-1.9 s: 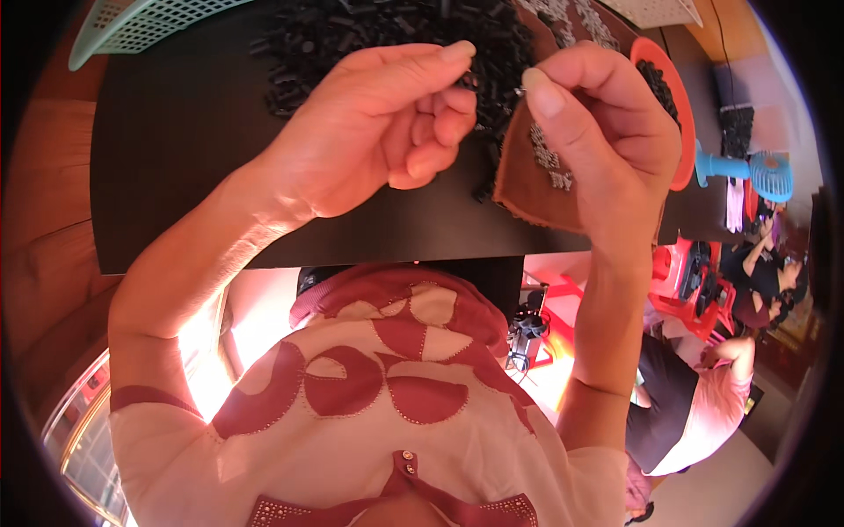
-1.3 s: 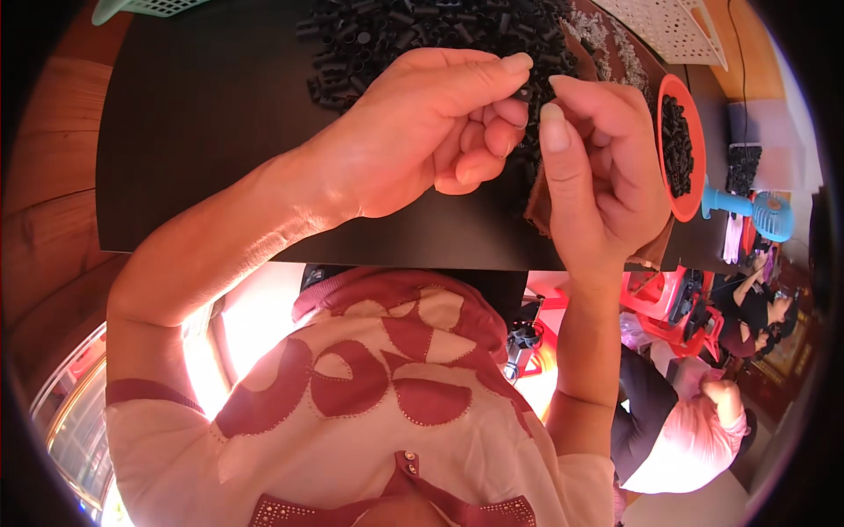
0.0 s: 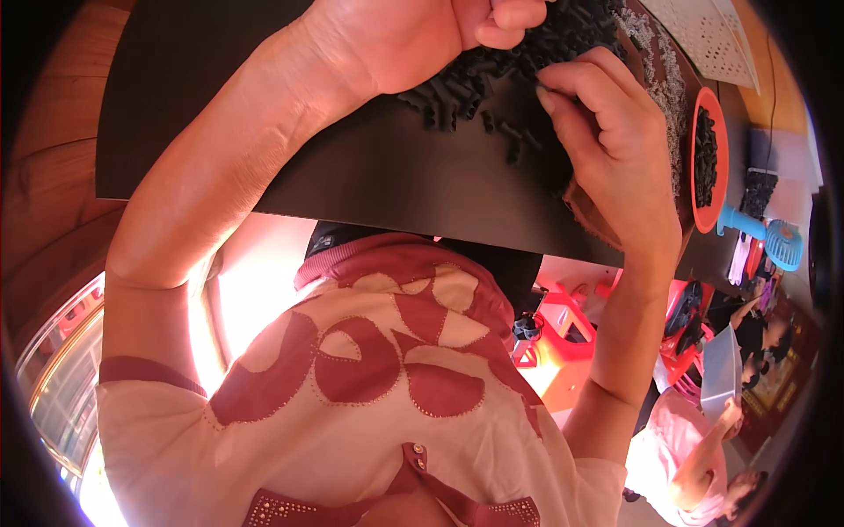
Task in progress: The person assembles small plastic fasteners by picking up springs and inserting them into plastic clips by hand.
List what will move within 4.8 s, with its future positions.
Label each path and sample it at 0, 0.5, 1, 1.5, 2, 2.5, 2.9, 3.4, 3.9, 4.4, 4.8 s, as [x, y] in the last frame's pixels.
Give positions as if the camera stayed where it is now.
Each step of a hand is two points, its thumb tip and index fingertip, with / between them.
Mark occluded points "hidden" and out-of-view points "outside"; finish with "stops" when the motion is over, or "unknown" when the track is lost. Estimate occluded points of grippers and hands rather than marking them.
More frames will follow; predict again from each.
black plastic fastener plunger: hidden outside [585, 39] [593, 63] [601, 79] [595, 84] [590, 84] [597, 110] [599, 120] [599, 159] [602, 178]
small metal spring: hidden outside [589, 43] [598, 65] [597, 73] [596, 81] [596, 87] [600, 116] hidden hidden hidden
black plastic fastener sleeve: hidden [542, 87] [630, 98] [632, 95] [619, 92] [607, 93] [601, 92] [605, 125] [605, 138] [597, 174] [601, 184]
left hand: outside outside outside/[591, 44] [590, 19]/[576, 74] [600, 26]/[586, 92] [601, 42]/[584, 96] [595, 35]/[583, 87] [614, 63]/[585, 110] [623, 72]/[588, 122] [635, 103]/[575, 165] [641, 138]/[568, 182]
right hand: [556, 94]/[550, 78] [551, 98]/[559, 89] [646, 98]/[647, 85] [651, 103]/[659, 86] [642, 97]/[650, 97] [636, 102]/[638, 104] [626, 102]/[626, 104] [592, 139]/[613, 136] [587, 144]/[609, 120] [548, 165]/[598, 134] [545, 172]/[605, 162]

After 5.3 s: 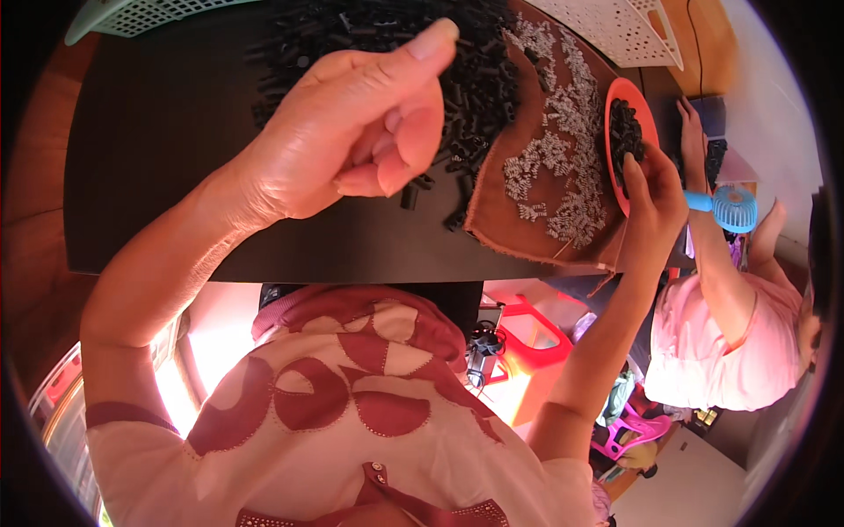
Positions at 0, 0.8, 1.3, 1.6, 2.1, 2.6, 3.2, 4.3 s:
black plastic fastener plunger: hidden hidden hidden [407, 162] [495, 121] [483, 105] [443, 47] hidden
left hand: [417, 17]/[398, 144] outside/[349, 22] outside/[361, 33] outside/[366, 31] [481, 68]/[449, 109] [470, 64]/[473, 114] [438, 25]/[447, 58] [406, 25]/[416, 60]
right hand: [629, 155]/[639, 141] [418, 179]/[426, 164] [449, 176]/[452, 152] [425, 161]/[425, 148] [489, 132]/[501, 115] [489, 121]/[504, 101] [501, 151]/[495, 137] [561, 174]/[547, 154]

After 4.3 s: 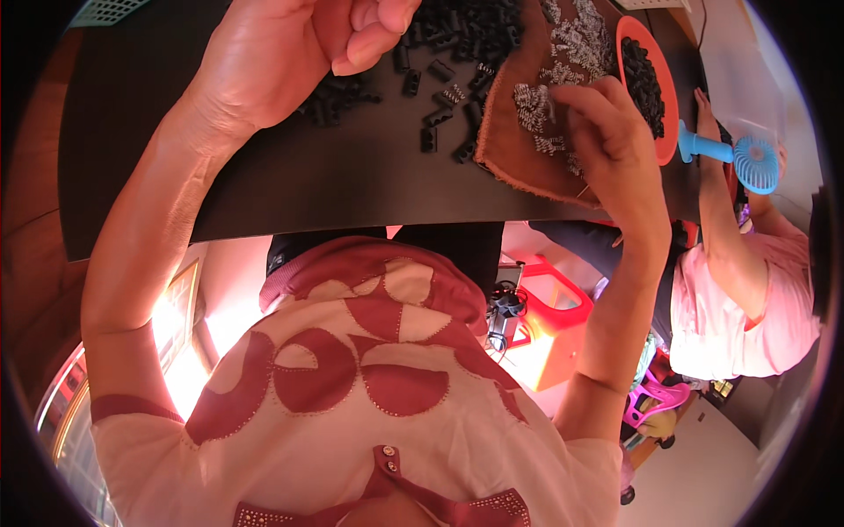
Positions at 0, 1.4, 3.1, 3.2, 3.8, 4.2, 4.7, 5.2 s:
small metal spring: hidden hidden [518, 12] [505, 8] outside outside hidden hidden
left hand: outside outside outside/[425, 13] outside/[427, 15] outside/[435, 13] outside outside outside
right hand: [578, 111]/[561, 90] [597, 91]/[592, 81] [539, 13]/outside [529, 7]/outside [489, 3]/outside [482, 13]/outside [432, 86]/[427, 59] [468, 232]/[432, 190]

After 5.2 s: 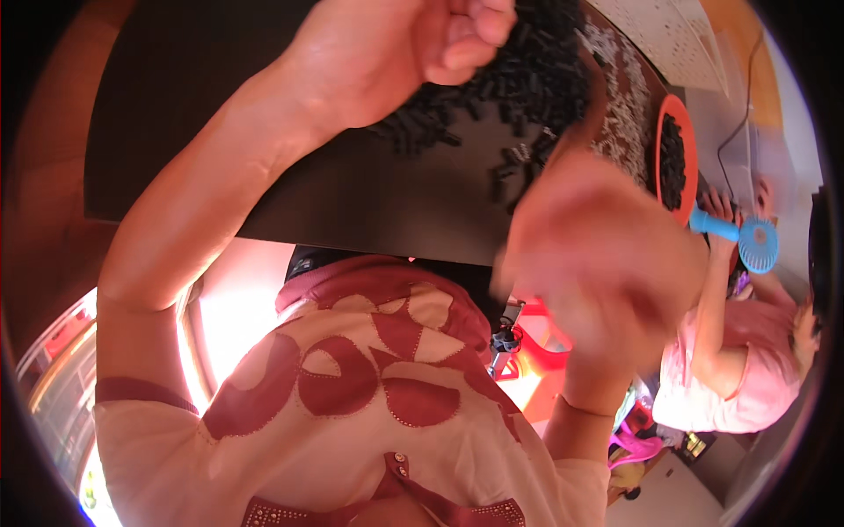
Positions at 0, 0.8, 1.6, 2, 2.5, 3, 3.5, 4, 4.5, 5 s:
black plastic fastener plunger: hidden hidden hidden hidden hidden hidden [517, 42] [537, 72] [558, 94] [555, 96]
small metal spring: hidden hidden hidden hidden hidden hidden [526, 45] [543, 75] [564, 97] [561, 100]
black plastic fastener sleeve: hidden hidden hidden hidden hidden [525, 119] [566, 93] [581, 103] [575, 106] [567, 108]
left hand: outside/[522, 6] outside outside/[479, 2] outside outside/[481, 11] outside/[485, 4] [509, 7]/[517, 52] [533, 33]/[521, 81] [548, 51]/[538, 104] [559, 59]/[533, 108]
right hand: [550, 290]/[525, 254] outside [563, 153]/[560, 146] [555, 132]/[554, 125] [550, 129]/[547, 115] [537, 124]/[540, 113] [576, 103]/[580, 86] [596, 115]/[609, 108] [599, 101]/[600, 108] [588, 111]/[596, 115]

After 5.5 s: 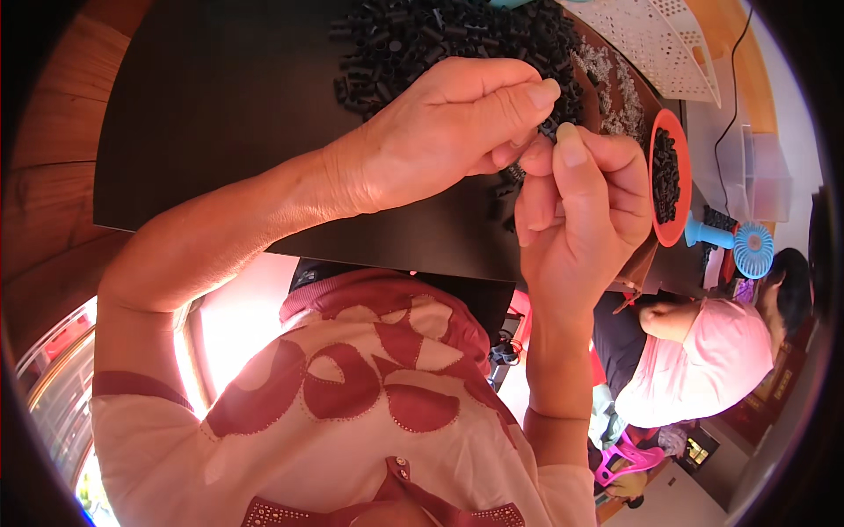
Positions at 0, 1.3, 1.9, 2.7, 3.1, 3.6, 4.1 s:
black plastic fastener plunger: [549, 128] [565, 148] [557, 181] [674, 178] hidden hidden hidden
black plastic fastener sleeve: [555, 136] [570, 160] [555, 191] [674, 184] hidden hidden hidden
black plastic fastener plunger: hidden hidden hidden hidden hidden [519, 141] [561, 144]
left hand: [557, 88]/[531, 143] [575, 111]/[553, 158] [586, 126]/[554, 194] [529, 14]/[510, 115] outside/[486, 80] outside/[490, 57] [568, 95]/[531, 147]
right hand: [577, 141]/[581, 141] [566, 174]/[581, 146] [515, 183]/[565, 167] [670, 182]/[677, 172] [595, 158]/[594, 146] [523, 148]/[541, 141] [549, 152]/[573, 147]

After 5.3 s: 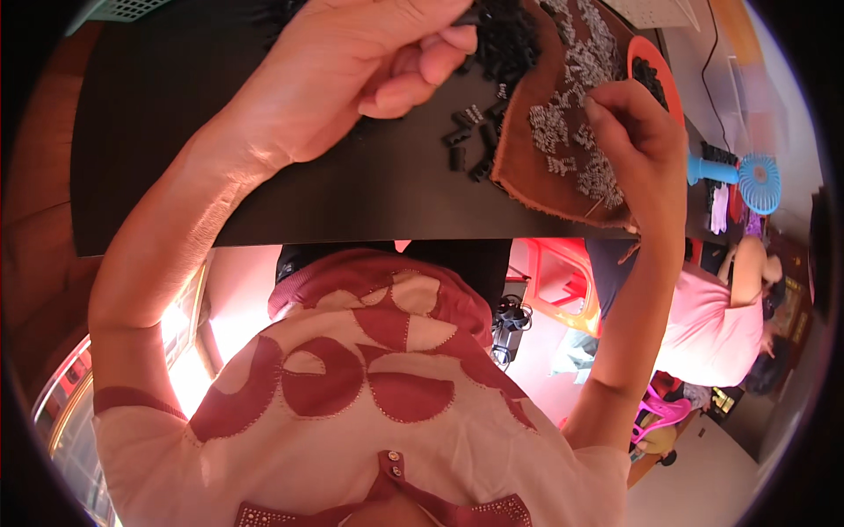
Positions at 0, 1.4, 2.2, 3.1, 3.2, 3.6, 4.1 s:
black plastic fastener plunger: [466, 18] hidden hidden hidden hidden outside outside
small metal spring: [584, 95] hidden hidden hidden hidden outside outside
black plastic fastener sleeve: hidden hidden hidden hidden hidden [454, 59] [523, 20]
left hand: outside/[434, 12] outside outside outside outside outside outside
right hand: [590, 106]/[588, 100] [527, 60]/[522, 50] [515, 82]/[511, 70] [456, 52]/[455, 39] [463, 55]/[458, 41] [467, 61]/[469, 48] [534, 26]/[530, 6]

